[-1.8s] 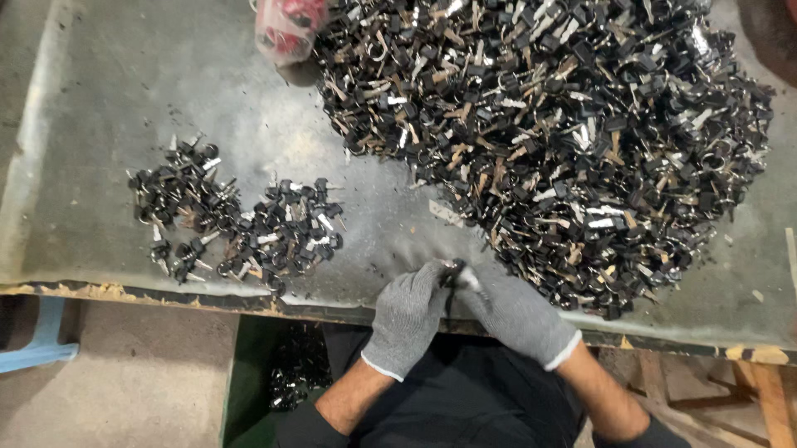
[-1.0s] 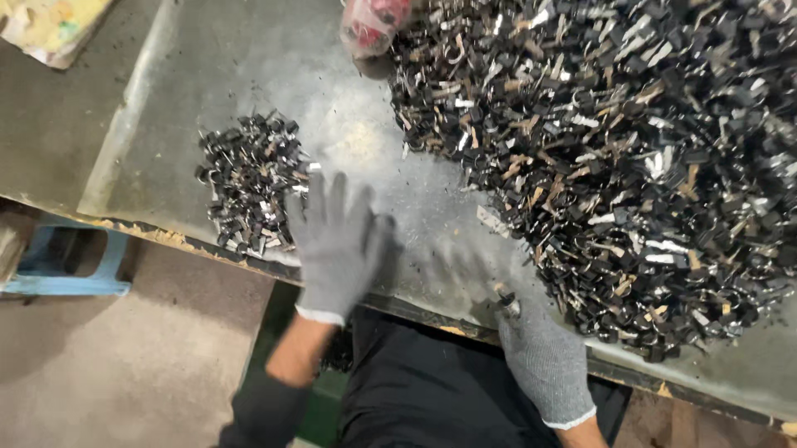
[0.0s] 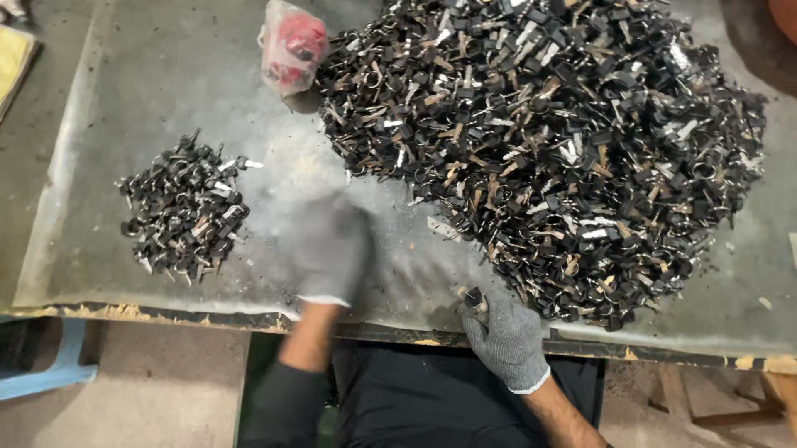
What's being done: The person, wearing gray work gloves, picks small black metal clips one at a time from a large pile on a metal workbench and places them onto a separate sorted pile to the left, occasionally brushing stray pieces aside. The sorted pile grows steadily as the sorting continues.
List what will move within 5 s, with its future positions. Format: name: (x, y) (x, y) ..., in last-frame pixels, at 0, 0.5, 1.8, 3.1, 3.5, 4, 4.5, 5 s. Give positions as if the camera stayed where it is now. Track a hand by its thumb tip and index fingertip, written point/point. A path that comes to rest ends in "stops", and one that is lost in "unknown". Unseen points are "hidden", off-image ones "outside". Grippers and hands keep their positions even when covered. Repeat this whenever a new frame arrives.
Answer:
small hand tool with wrapped handle: (476, 302) (467, 316) (482, 305) (466, 299) (458, 295) (473, 290) (459, 287) (454, 300)
black-headed keys on a ring: hidden (448, 288) (446, 291) (461, 277) (462, 275) (460, 269) stops
left hand: (362, 215)/(347, 203) (443, 296)/(429, 269) (436, 303)/(434, 284) (444, 297)/(445, 285) (439, 301)/(442, 286) (442, 292)/(439, 279) (442, 298)/(443, 286) (436, 300)/(445, 282)
right hand: (464, 310)/(482, 281) (469, 332)/(478, 301) (477, 319)/(493, 295) (463, 314)/(473, 293) (468, 301)/(486, 277) (467, 306)/(473, 272) (471, 297)/(481, 278) (458, 311)/(462, 292)

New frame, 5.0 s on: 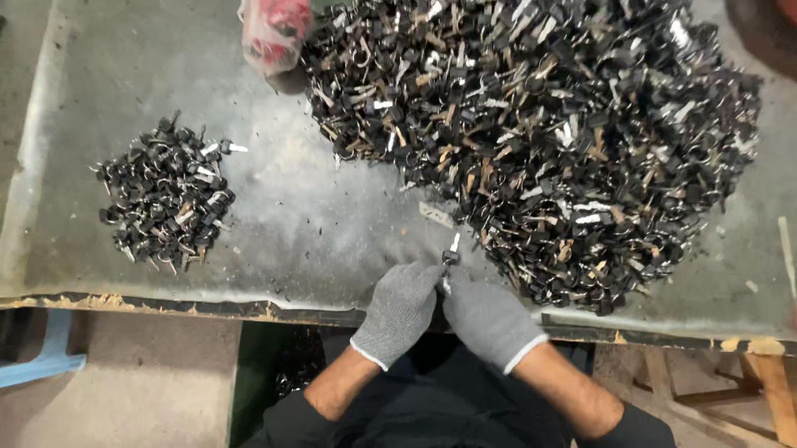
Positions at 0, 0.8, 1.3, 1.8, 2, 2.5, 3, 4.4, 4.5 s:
small hand tool with wrapped handle: (446, 286) (452, 294) (460, 286) (466, 286) (443, 311) (455, 288) (452, 285) (482, 329) (477, 324)
black-headed keys on a ring: (450, 256) (447, 280) (435, 270) (440, 269) (442, 273) (447, 272) (447, 272) (249, 219) (249, 219)
black-headed keys on a ring: hidden hidden hidden hidden hidden hidden hidden (461, 334) (450, 320)
left hand: (428, 287)/(437, 269) (431, 288)/(435, 259) (431, 288)/(431, 263) (432, 301)/(431, 265) (434, 284)/(455, 264) (434, 290)/(437, 263) (431, 293)/(433, 279) (455, 340)/(458, 332) (444, 323)/(448, 315)
right hand: (450, 298)/(454, 279) (465, 312)/(470, 299) (474, 297)/(481, 288) (453, 305)/(461, 281) (449, 332)/(463, 315) (457, 305)/(471, 285) (453, 305)/(466, 286) (460, 351)/(467, 326) (462, 335)/(463, 316)

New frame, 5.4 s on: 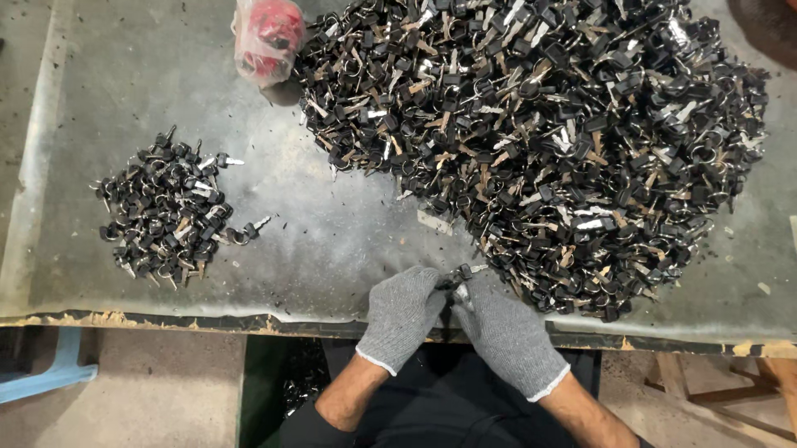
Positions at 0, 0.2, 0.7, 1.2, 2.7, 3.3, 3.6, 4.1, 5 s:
black-headed keys on a ring: (458, 275) (463, 274) (463, 274) (455, 269) (446, 279) (452, 283) (446, 294) (448, 292) (451, 284)
left hand: (441, 298)/(438, 285) (438, 297)/(438, 286) (439, 299)/(441, 288) (438, 297)/(439, 272) (431, 301)/(433, 290) (428, 308)/(440, 283) (424, 303)/(412, 266) (438, 300)/(438, 274) (434, 305)/(440, 290)
right hand: (457, 308)/(471, 292) (471, 305)/(477, 295) (468, 305)/(476, 279) (460, 305)/(471, 285) (458, 310)/(474, 299) (457, 311)/(466, 307) (461, 324)/(469, 286) (463, 317)/(474, 291) (470, 301)/(478, 296)

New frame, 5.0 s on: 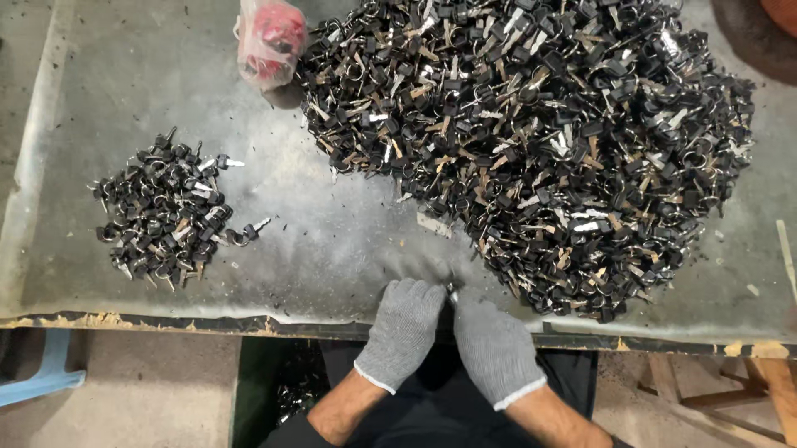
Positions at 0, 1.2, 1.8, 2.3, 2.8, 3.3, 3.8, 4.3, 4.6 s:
small hand tool with wrapped handle: (453, 297) (459, 298) (487, 305) (505, 333) (511, 350) (527, 353) (509, 346) (502, 352) (471, 354)
left hand: (433, 307)/(439, 292) (437, 311)/(434, 310) (441, 250)/(442, 239) (461, 346)/(465, 361) (465, 341)/(465, 359) (467, 343)/(473, 341) (456, 356)/(458, 350) (450, 334)/(451, 324) (437, 337)/(440, 327)
right hand: (468, 304)/(476, 298) (460, 313)/(472, 310) (466, 312)/(481, 281) (478, 349)/(478, 340) (487, 373)/(489, 362) (488, 366)/(489, 351) (478, 370)/(486, 327) (462, 361)/(460, 331) (464, 361)/(461, 334)

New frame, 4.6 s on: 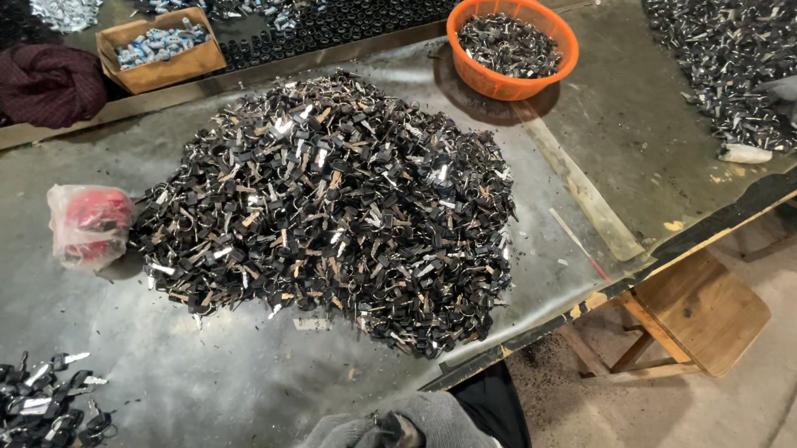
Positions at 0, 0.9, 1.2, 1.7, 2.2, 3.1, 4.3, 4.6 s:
small hand tool with wrapped handle: (401, 429) (403, 406) (408, 415) (400, 427) (401, 411) (401, 383) (370, 377) (370, 376)
black-headed keys on a ring: hidden hidden hidden (368, 443) (367, 350) (358, 347) (350, 362) (357, 359)
left hand: (369, 431)/(368, 419) (368, 414)/(368, 399) (372, 420)/(372, 403) (370, 420)/(371, 402) (358, 400)/(357, 373) (349, 361)/(336, 338) (346, 395)/(349, 378) (342, 395)/(342, 368)
right hand: (397, 441)/(384, 414) (396, 438)/(386, 416) (396, 439)/(388, 416) (386, 429)/(382, 418) (388, 373)/(379, 355) (394, 397)/(398, 368) (379, 383)/(380, 362) (381, 386)/(378, 368)

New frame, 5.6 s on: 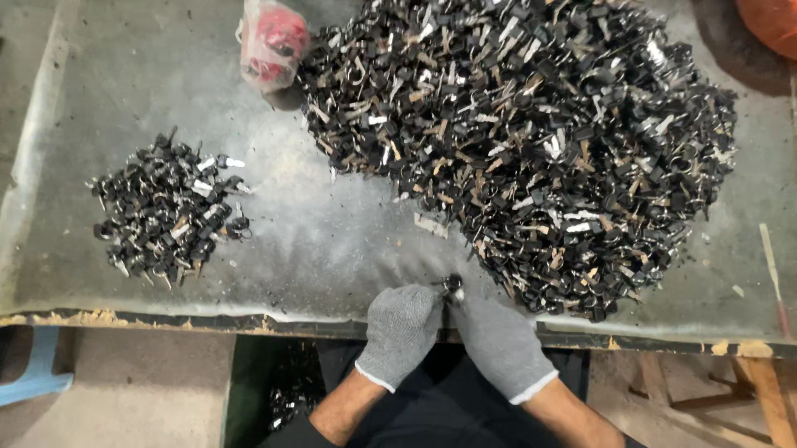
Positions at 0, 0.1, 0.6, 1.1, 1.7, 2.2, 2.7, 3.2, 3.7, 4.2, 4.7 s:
left hand: (438, 303)/(434, 303) (441, 305)/(433, 306) (451, 287)/(450, 274) (434, 298)/(434, 287) (438, 300)/(437, 289) (434, 302)/(436, 290) (434, 306)/(437, 298) (435, 305)/(438, 293) (430, 308)/(439, 284) (436, 308)/(431, 301) (438, 309)/(433, 308)
right hand: (454, 306)/(468, 288) (458, 306)/(473, 289) (456, 329)/(464, 315) (458, 309)/(467, 300) (461, 314)/(462, 288) (458, 310)/(461, 254) (463, 317)/(472, 310) (457, 314)/(467, 277) (456, 311)/(464, 302) (466, 322)/(475, 298) (461, 309)/(473, 281)

